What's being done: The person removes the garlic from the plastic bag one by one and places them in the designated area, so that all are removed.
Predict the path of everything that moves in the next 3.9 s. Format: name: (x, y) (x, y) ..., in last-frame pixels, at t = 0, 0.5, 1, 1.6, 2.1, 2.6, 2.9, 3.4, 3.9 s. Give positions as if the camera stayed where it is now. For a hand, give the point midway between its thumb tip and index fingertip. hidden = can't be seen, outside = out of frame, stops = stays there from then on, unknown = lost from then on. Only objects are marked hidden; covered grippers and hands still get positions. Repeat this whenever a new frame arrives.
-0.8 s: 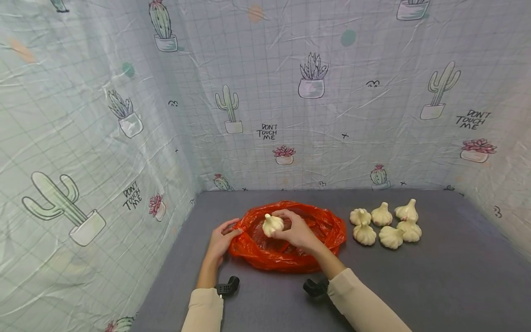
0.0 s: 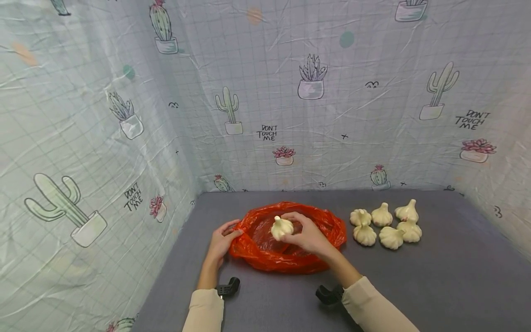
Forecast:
white garlic bulb: (282, 229) (292, 230) (308, 231) (331, 234) (349, 240) (359, 246) (361, 249) (366, 251) (368, 254)
right hand: (279, 229) (290, 230) (306, 231) (330, 234) (347, 238) (356, 244) (360, 247) (364, 249) (366, 252)

